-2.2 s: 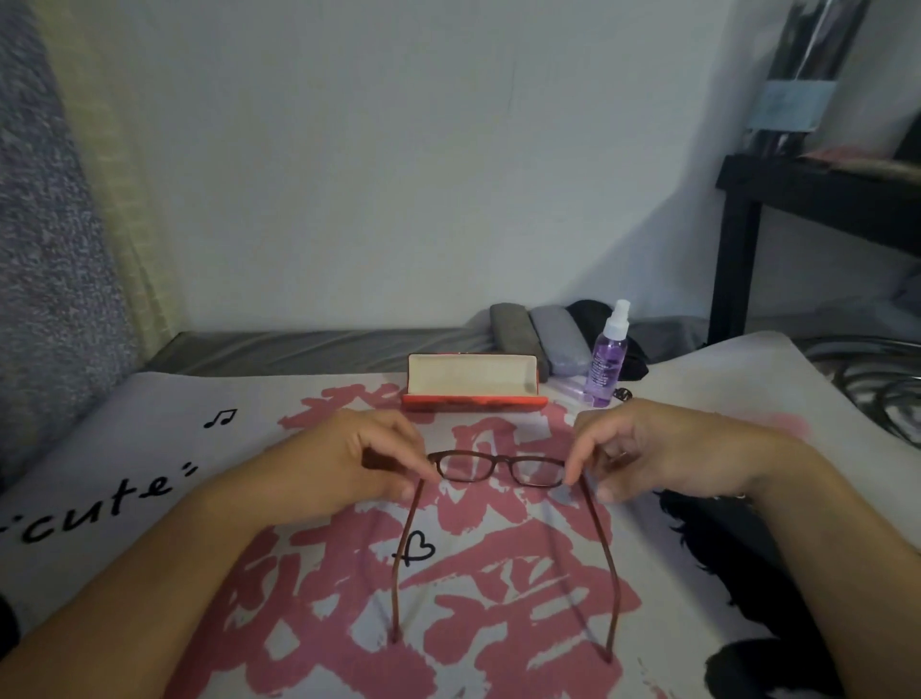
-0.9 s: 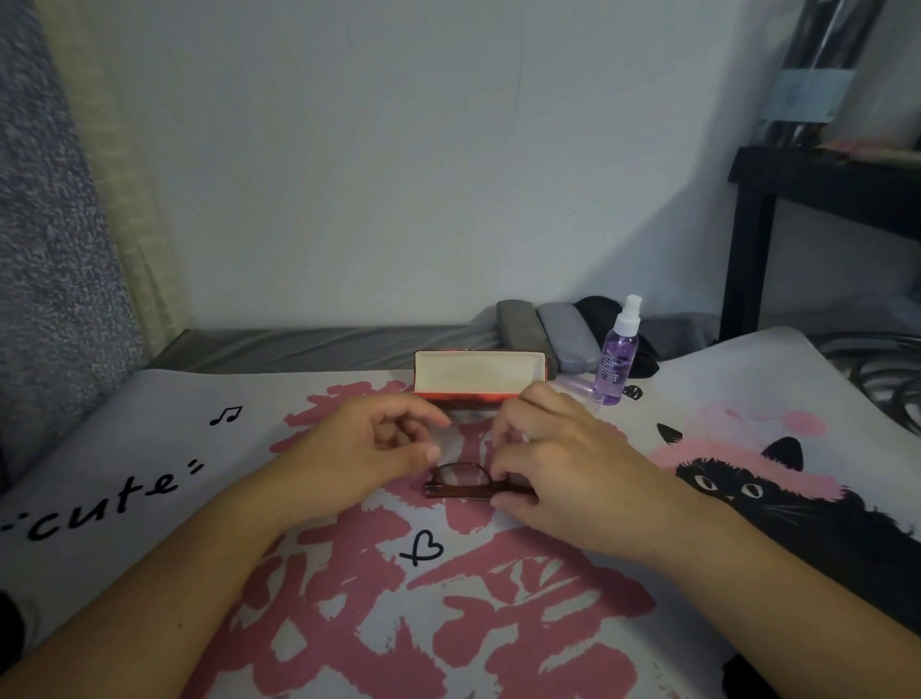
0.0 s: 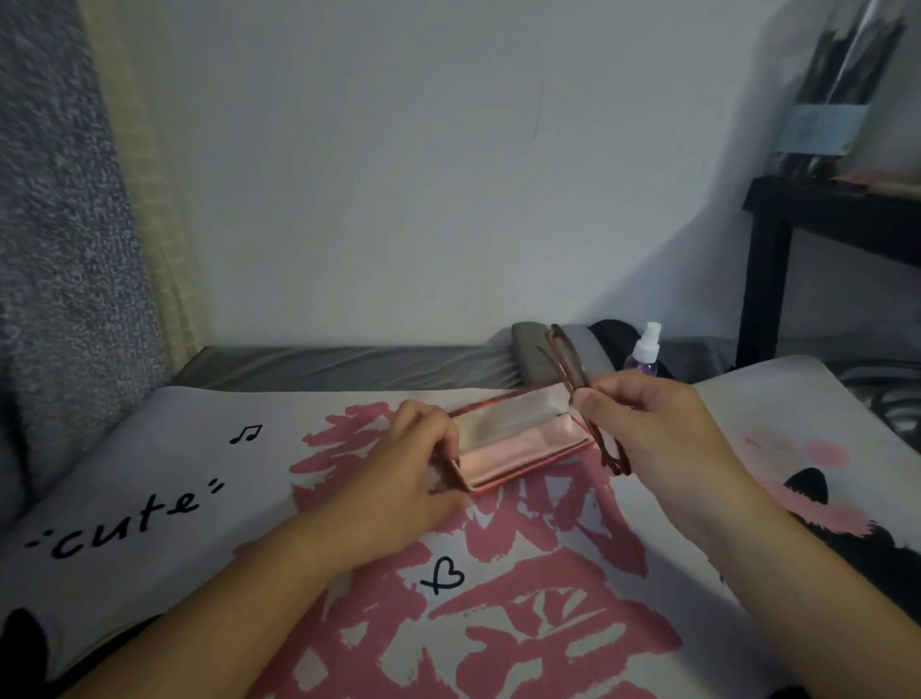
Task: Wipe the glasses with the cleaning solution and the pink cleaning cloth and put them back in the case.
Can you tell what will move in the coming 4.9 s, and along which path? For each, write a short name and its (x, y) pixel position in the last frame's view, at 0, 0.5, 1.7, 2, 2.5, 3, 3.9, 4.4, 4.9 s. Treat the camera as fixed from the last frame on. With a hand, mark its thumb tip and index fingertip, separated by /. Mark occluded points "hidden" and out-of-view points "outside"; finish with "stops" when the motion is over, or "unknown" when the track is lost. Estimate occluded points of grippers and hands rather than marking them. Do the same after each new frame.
brown-framed glasses: (587, 399) (605, 411) (524, 460) (520, 469) (509, 476) (503, 472) (511, 477) (507, 476) hidden
red glasses case: (518, 435) (538, 452) (514, 452) (511, 457) (495, 462) (489, 458) (505, 463) (503, 468) (513, 483)
left hand: (474, 491)/(453, 461) (501, 454)/(501, 406) (466, 445)/(480, 428) (460, 437)/(474, 422) (462, 433)/(479, 422) (460, 428)/(473, 416) (498, 489)/(499, 412) (474, 511)/(489, 420) (490, 515)/(507, 452)
right hand: (578, 388)/(569, 407) (597, 392)/(585, 411) (538, 470)/(544, 500) (549, 455)/(525, 423) (526, 460)/(500, 448) (520, 455)/(501, 451) (517, 504)/(509, 398) (521, 503)/(514, 419) (528, 507)/(510, 439)

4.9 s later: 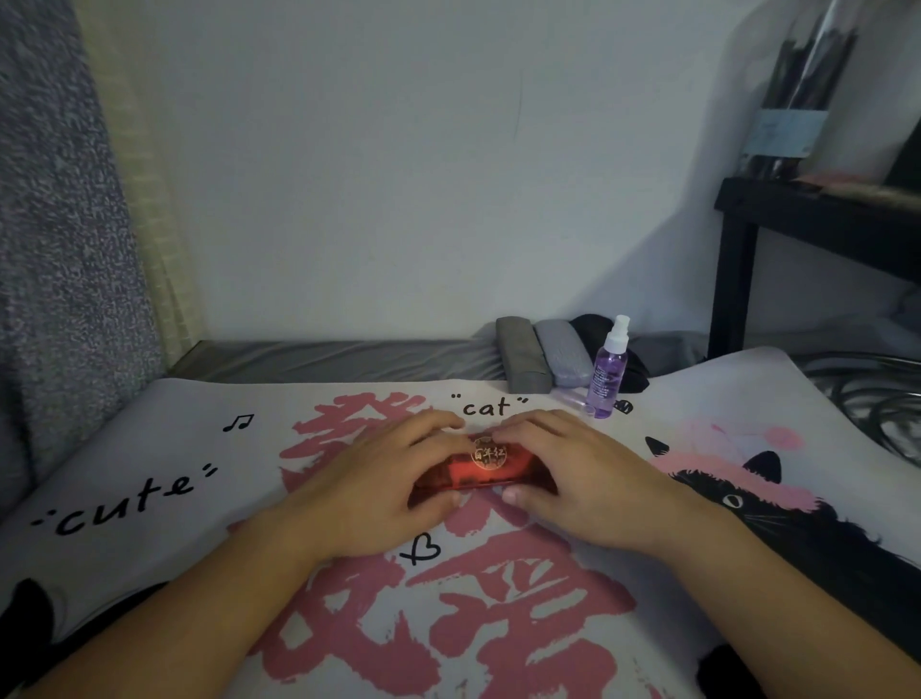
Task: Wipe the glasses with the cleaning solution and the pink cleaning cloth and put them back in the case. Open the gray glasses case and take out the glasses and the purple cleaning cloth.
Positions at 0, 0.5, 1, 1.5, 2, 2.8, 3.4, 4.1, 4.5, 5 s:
red glasses case: (484, 463) (413, 453) (311, 423) (301, 428) (242, 352) (231, 365) stops
black glasses case: (596, 339) (596, 339) (596, 339) (596, 339) (596, 339) (596, 339) (603, 340) (589, 230) (417, 396) (420, 398)
left hand: (465, 494)/(481, 437) (402, 486)/(401, 419) (287, 436)/(288, 433) (282, 472)/(292, 405) (241, 379)/(225, 350) (425, 407)/(429, 380) (428, 418)/(436, 388) (420, 378)/(433, 360) (421, 397)/(403, 349) (422, 395)/(413, 351)
right hand: (500, 487)/(485, 425) (465, 463)/(441, 409) (433, 455)/(424, 429) (430, 452)/(418, 432) (427, 446)/(413, 435) (694, 331)/(691, 318) (602, 379)/(617, 344) (602, 301)/(628, 239) (453, 393)/(457, 370) (536, 343)/(536, 337)

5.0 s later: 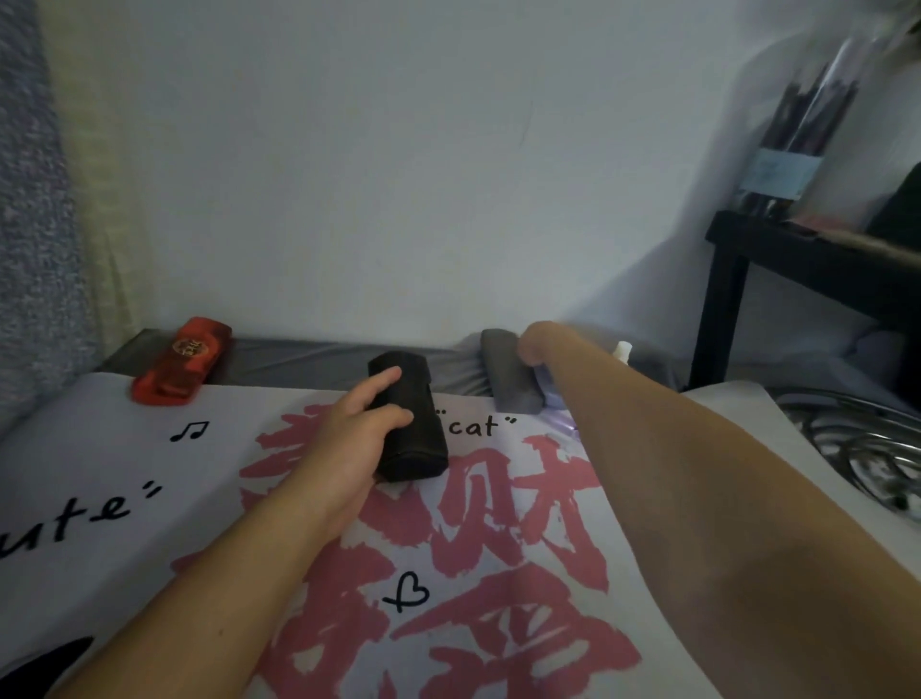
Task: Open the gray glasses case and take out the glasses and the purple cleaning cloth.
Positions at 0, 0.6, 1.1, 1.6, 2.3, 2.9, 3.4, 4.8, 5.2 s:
black glasses case: (409, 415) (409, 412) (421, 397) (474, 365) (477, 363) (467, 364) stops
blue-gray glasses case: (548, 383) (556, 382) (507, 288) (585, 367) (599, 360) (468, 483) (455, 517) (462, 478) (442, 469)
thin metal-framed glasses: hidden hidden hidden hidden hidden hidden hidden (458, 495) (432, 481)
left hand: (410, 411)/(402, 361) (412, 412)/(398, 354) (425, 400)/(427, 352) (466, 360)/(473, 369) (443, 360)/(450, 340) (474, 444)/(493, 441) (440, 565)/(468, 474) (463, 544)/(401, 382) (440, 526)/(380, 369)
right hand: (527, 359)/(526, 353) (541, 361)/(541, 370) (496, 322)/(533, 255) (559, 411)/(604, 336) (574, 399)/(612, 333) (477, 450)/(475, 420) (464, 539)/(448, 458) (515, 414)/(513, 417) (495, 468)/(489, 472)

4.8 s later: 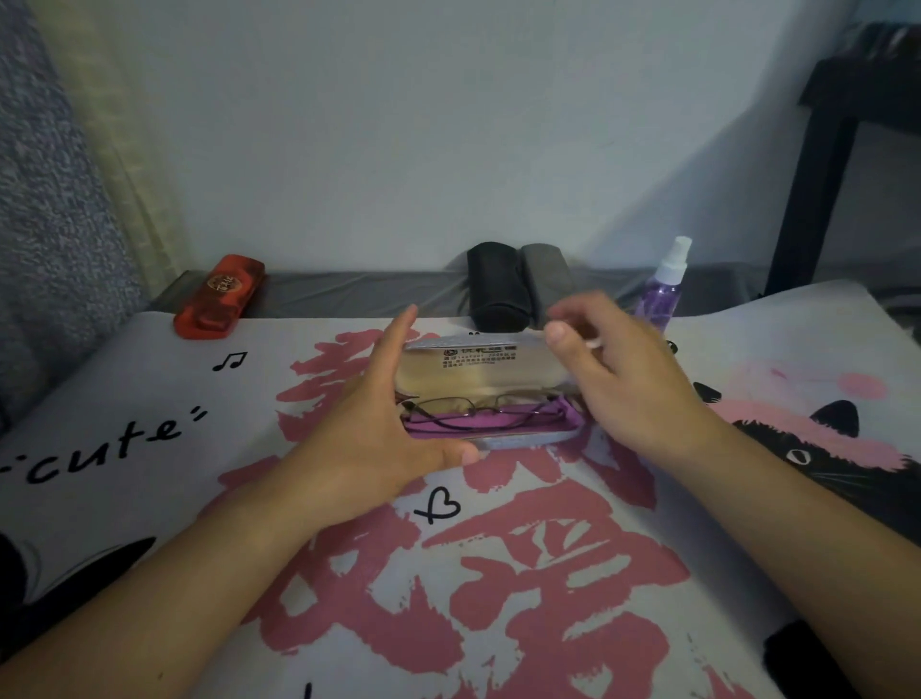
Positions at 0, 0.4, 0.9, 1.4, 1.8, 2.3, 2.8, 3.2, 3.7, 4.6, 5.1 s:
blue-gray glasses case: (486, 392) (463, 382) (465, 381) (466, 379) (422, 356) (432, 334) (432, 334) (432, 334) (432, 334) (426, 344) (412, 348)
thin metal-framed glasses: (485, 411) (458, 398) (458, 394) (462, 400) (508, 375) (503, 370) (494, 391) (500, 376) (500, 409) stops
purple cleaning cloth: (489, 422) (489, 422) (489, 422) (489, 422) (421, 383) hidden hidden hidden hidden (438, 370) (432, 373)
left hand: (490, 459)/(419, 295) (467, 442)/(394, 281) (459, 440)/(396, 288) (460, 439)/(399, 283) (405, 404)/(347, 267) (427, 362)/(445, 323) (436, 396)/(457, 379) (409, 363)/(432, 357) (397, 425)/(432, 433) (423, 389)/(384, 273) (417, 385)/(378, 270)
right hand: (547, 323)/(547, 331) (530, 386)/(522, 391) (526, 396)/(517, 399) (540, 376)/(530, 375) (586, 361)/(560, 356) (581, 334)/(575, 327) (573, 349)/(566, 338) (588, 355)/(581, 358) (607, 412)/(587, 426) (530, 343)/(510, 345) (526, 342)/(540, 355)

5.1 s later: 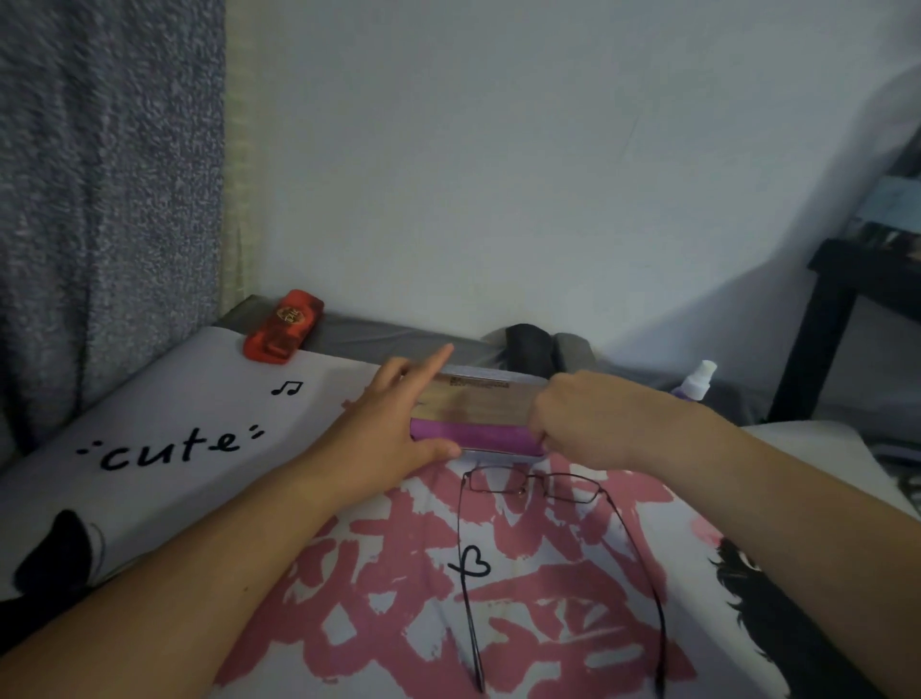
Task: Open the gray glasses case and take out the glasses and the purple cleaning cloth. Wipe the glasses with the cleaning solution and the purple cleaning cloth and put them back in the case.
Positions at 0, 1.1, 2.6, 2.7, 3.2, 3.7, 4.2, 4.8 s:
blue-gray glasses case: (476, 414) (530, 403) (541, 407) stops
purple cleaning cloth: (478, 437) (634, 313) (468, 416) (472, 394) (488, 391) (450, 359) (533, 442) (533, 442)
purple spray bottle: (692, 388) (692, 388) (692, 388) (692, 388) (692, 388) (692, 388) (692, 388) (716, 416)
left hand: (461, 445)/(448, 338) (507, 431)/(496, 339) (456, 337)/(472, 363) (453, 326)/(473, 345) (468, 352)/(484, 330) (370, 338)/(374, 337) (455, 451)/(480, 449) (495, 436)/(500, 429)
right hand: (561, 424)/(575, 439) (664, 262)/(653, 284) (459, 353)/(454, 351) (469, 348)/(469, 339) (481, 349)/(479, 354) (538, 338)/(530, 348) (672, 335)/(658, 355) (698, 382)/(692, 381)

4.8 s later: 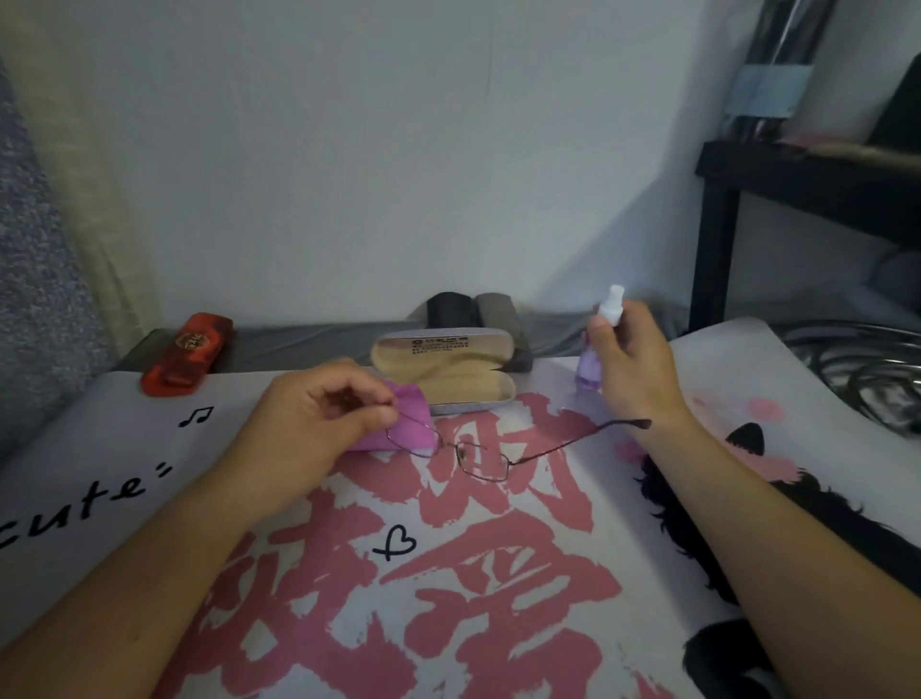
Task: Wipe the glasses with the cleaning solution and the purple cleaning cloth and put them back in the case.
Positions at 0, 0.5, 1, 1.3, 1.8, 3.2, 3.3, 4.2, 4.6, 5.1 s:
thin metal-framed glasses: (449, 447) (380, 335) (389, 341) (400, 337) (440, 349) (412, 343) (411, 343) (398, 328) (396, 327) (404, 331)
purple spray bottle: (600, 342) (543, 381) (454, 432) (494, 427) (529, 405) (504, 438) (501, 430) (454, 436) (474, 411) (550, 371)
left hand: (394, 415)/(394, 407) (313, 342)/(309, 335) (324, 347)/(323, 344) (336, 356)/(333, 358) (378, 381)/(376, 379) (353, 362)/(358, 360) (353, 362)/(356, 361) (340, 363)/(333, 358) (335, 362)/(329, 354) (341, 367)/(337, 363)
right hand: (596, 312)/(593, 313) (558, 314)/(534, 309) (440, 405)/(427, 426) (505, 340)/(469, 429) (534, 310)/(510, 408) (495, 349)/(495, 466) (496, 335)/(489, 459) (446, 382)/(470, 472) (517, 332)/(498, 433) (610, 276)/(559, 351)

